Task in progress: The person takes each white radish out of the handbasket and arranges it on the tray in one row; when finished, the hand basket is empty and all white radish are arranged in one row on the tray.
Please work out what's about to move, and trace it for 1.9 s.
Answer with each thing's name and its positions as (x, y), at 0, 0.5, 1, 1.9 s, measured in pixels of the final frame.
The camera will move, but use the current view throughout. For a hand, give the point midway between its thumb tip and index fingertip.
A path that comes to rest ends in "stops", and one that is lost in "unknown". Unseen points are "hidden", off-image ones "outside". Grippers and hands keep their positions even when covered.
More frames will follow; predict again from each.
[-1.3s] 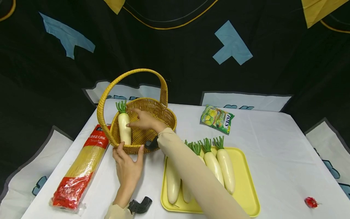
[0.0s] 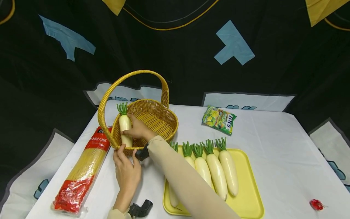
white radish with green top: (126, 129) (127, 128) (140, 119) (226, 136)
right hand: (121, 122) (123, 122) (136, 111) (221, 126)

